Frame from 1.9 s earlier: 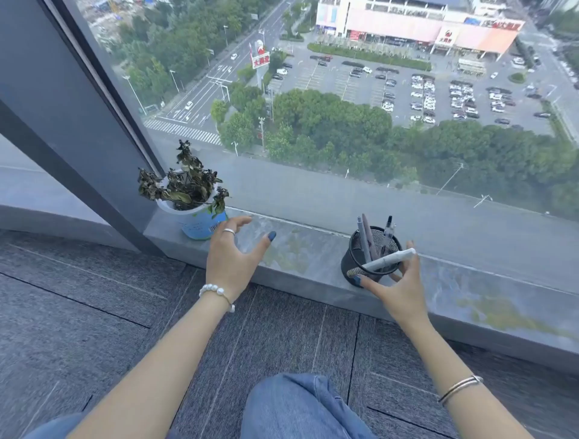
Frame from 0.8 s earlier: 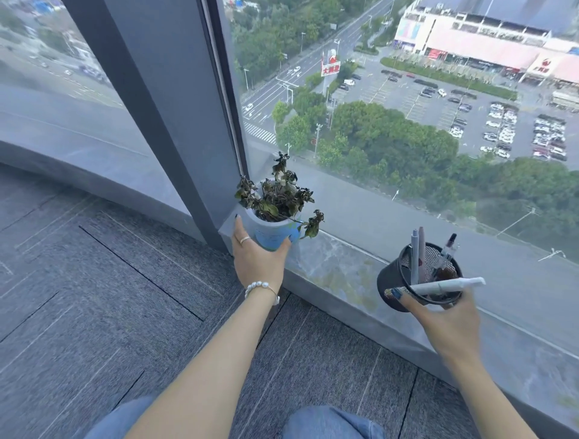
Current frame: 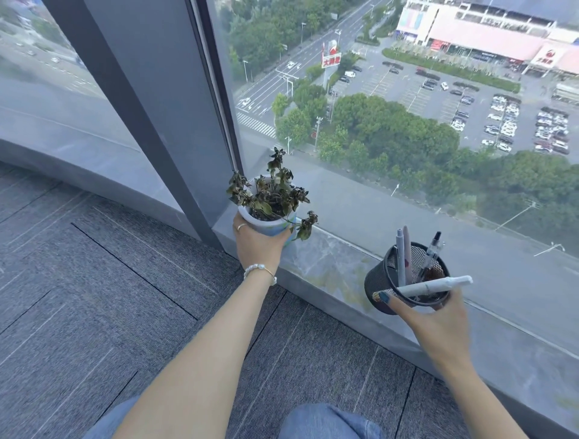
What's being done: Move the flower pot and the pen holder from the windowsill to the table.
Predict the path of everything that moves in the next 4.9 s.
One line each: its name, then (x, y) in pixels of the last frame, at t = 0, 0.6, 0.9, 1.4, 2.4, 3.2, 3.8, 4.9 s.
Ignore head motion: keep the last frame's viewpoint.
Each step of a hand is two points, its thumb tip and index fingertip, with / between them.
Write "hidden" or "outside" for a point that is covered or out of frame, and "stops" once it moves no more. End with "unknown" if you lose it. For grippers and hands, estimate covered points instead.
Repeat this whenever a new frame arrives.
blue and white flower pot with wilted plant: (270, 214) (336, 210) (410, 150) outside hidden hidden hidden hidden
black mesh pen holder with pens: (407, 279) (453, 269) (555, 211) outside hidden hidden hidden hidden
left hand: (289, 223)/(247, 208) (353, 238)/(311, 196) (440, 172)/(374, 132) outside unknown
right hand: (382, 298)/(415, 282) (428, 288)/(465, 266) (528, 227)/(566, 202) outside unknown

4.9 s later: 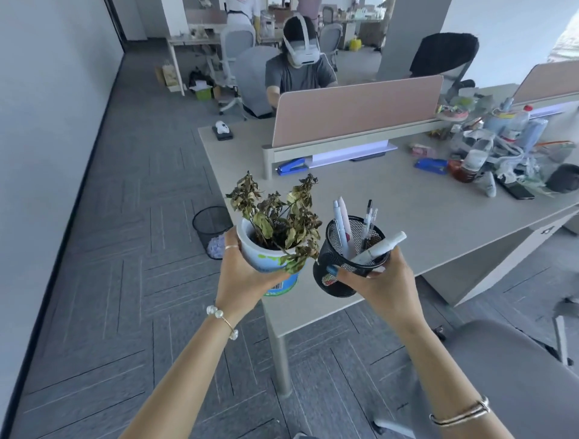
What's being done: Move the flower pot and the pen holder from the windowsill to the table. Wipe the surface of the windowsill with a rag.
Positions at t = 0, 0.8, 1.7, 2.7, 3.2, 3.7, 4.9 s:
blue and white flower pot with wilted plant: (271, 253) (268, 212) (275, 203) (276, 206) (276, 206) (276, 206) hidden
black mesh pen holder with pens: (350, 255) (311, 224) (305, 238) (305, 240) (305, 240) (305, 240) hidden
left hand: (296, 270)/(264, 226) (273, 219)/(263, 198) (275, 218)/(272, 187) (264, 223)/(266, 193) (273, 229)/(282, 226) (403, 303)/(425, 294) unknown
right hand: (331, 272)/(360, 250) (294, 230)/(335, 213) (288, 244)/(319, 236) (280, 241)/(326, 236) (305, 240)/(344, 242) (427, 351)/(460, 347) unknown

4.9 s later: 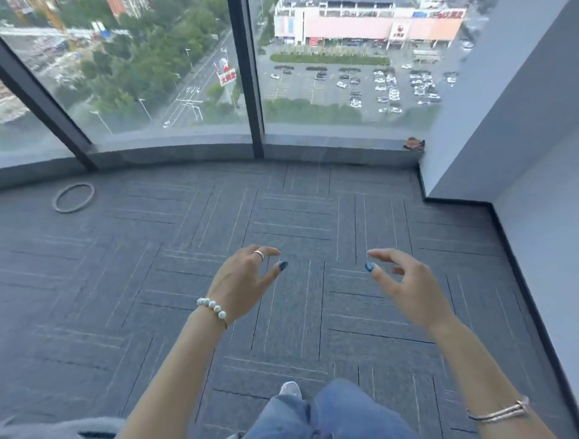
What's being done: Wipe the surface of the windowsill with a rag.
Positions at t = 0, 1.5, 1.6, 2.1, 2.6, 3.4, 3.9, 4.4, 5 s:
left hand: (282, 262)/(278, 249) (390, 46)/(387, 50) (392, 49)/(389, 52) (384, 70)/(381, 74) (359, 103)/(356, 107) (343, 120)/(340, 122) (337, 142)/(334, 142) (332, 146)/(330, 146) (343, 129)/(338, 130)
right hand: (368, 266)/(362, 254) (423, 51)/(421, 51) (424, 52)/(422, 52) (411, 70)/(409, 70) (386, 99)/(385, 100) (369, 122)/(369, 123) (364, 130)/(364, 131) (369, 138)/(369, 139) (376, 127)/(376, 129)

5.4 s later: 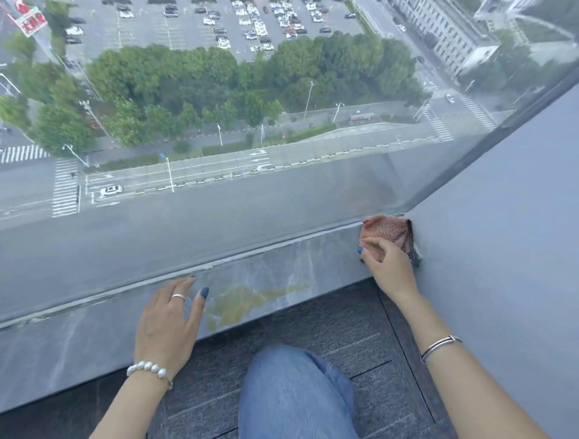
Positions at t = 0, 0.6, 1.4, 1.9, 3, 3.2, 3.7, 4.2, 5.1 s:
orange-pink rag with dark trim: (388, 235) (385, 257) (291, 263) (260, 251) (214, 253) (209, 251) (193, 250) (202, 267) (230, 286)
left hand: (203, 293)/(191, 282) (151, 337)/(141, 319) (111, 317)/(105, 304) (97, 281)/(90, 270) (87, 287)/(80, 278) (92, 289)/(83, 280) (106, 285)/(98, 275) (78, 280)/(73, 262) outside
right hand: (361, 249)/(363, 241) (360, 280)/(358, 274) (245, 288)/(245, 288) (221, 260)/(235, 239) (167, 282)/(179, 253) (164, 280)/(174, 251) (148, 282)/(156, 253) (180, 291)/(180, 266) (201, 326)/(201, 304)

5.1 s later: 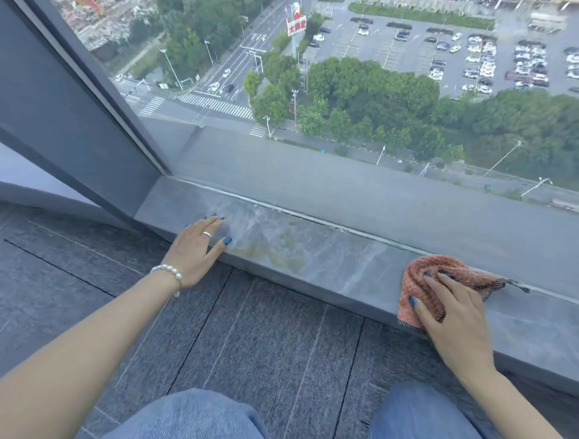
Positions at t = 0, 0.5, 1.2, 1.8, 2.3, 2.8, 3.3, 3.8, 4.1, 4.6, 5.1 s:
orange-pink rag with dark trim: (441, 285) (428, 265) (425, 224) (414, 212) (440, 221) (519, 228) outside outside outside outside outside
left hand: (233, 237)/(223, 218) (260, 228)/(261, 219) (325, 204)/(328, 200) (387, 198)/(378, 196) (417, 207)/(403, 203) (425, 198)/(404, 199) (429, 193)/(403, 195) (435, 196)/(407, 198) (428, 202)/(397, 201) (537, 208)/(494, 201) outside/(534, 227)
right hand: (417, 305)/(427, 281) (400, 278)/(409, 256) (400, 238)/(407, 217) (392, 246)/(390, 221) (431, 263)/(425, 239) (533, 262)/(508, 249) outside outside outside outside outside

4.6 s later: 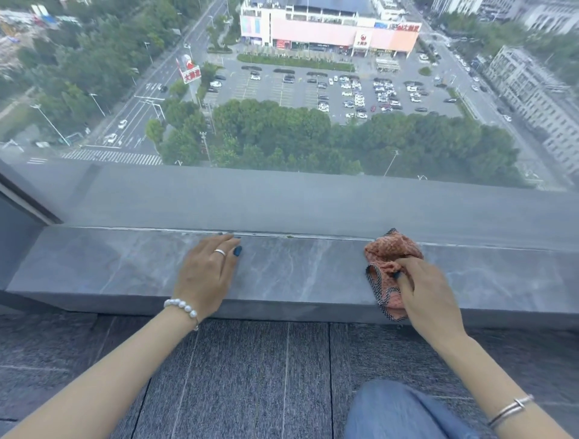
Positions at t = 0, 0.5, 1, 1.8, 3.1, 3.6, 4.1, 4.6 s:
orange-pink rag with dark trim: (393, 269) (394, 280) (383, 298) (242, 314) (184, 297) (183, 330) (206, 305) (192, 342)
left hand: (236, 248)/(235, 242) (267, 262)/(266, 255) (187, 280)/(195, 269) (139, 286)/(158, 277) (124, 277)/(151, 272) (140, 281)/(167, 272) (146, 282)/(171, 272) (111, 309)/(152, 287)
right hand: (403, 274)/(396, 264) (404, 285)/(400, 274) (390, 306)/(390, 292) (255, 295)/(241, 290) (186, 318)/(182, 302) (188, 344)/(188, 337) (211, 321)/(209, 315) (197, 338)/(192, 329)

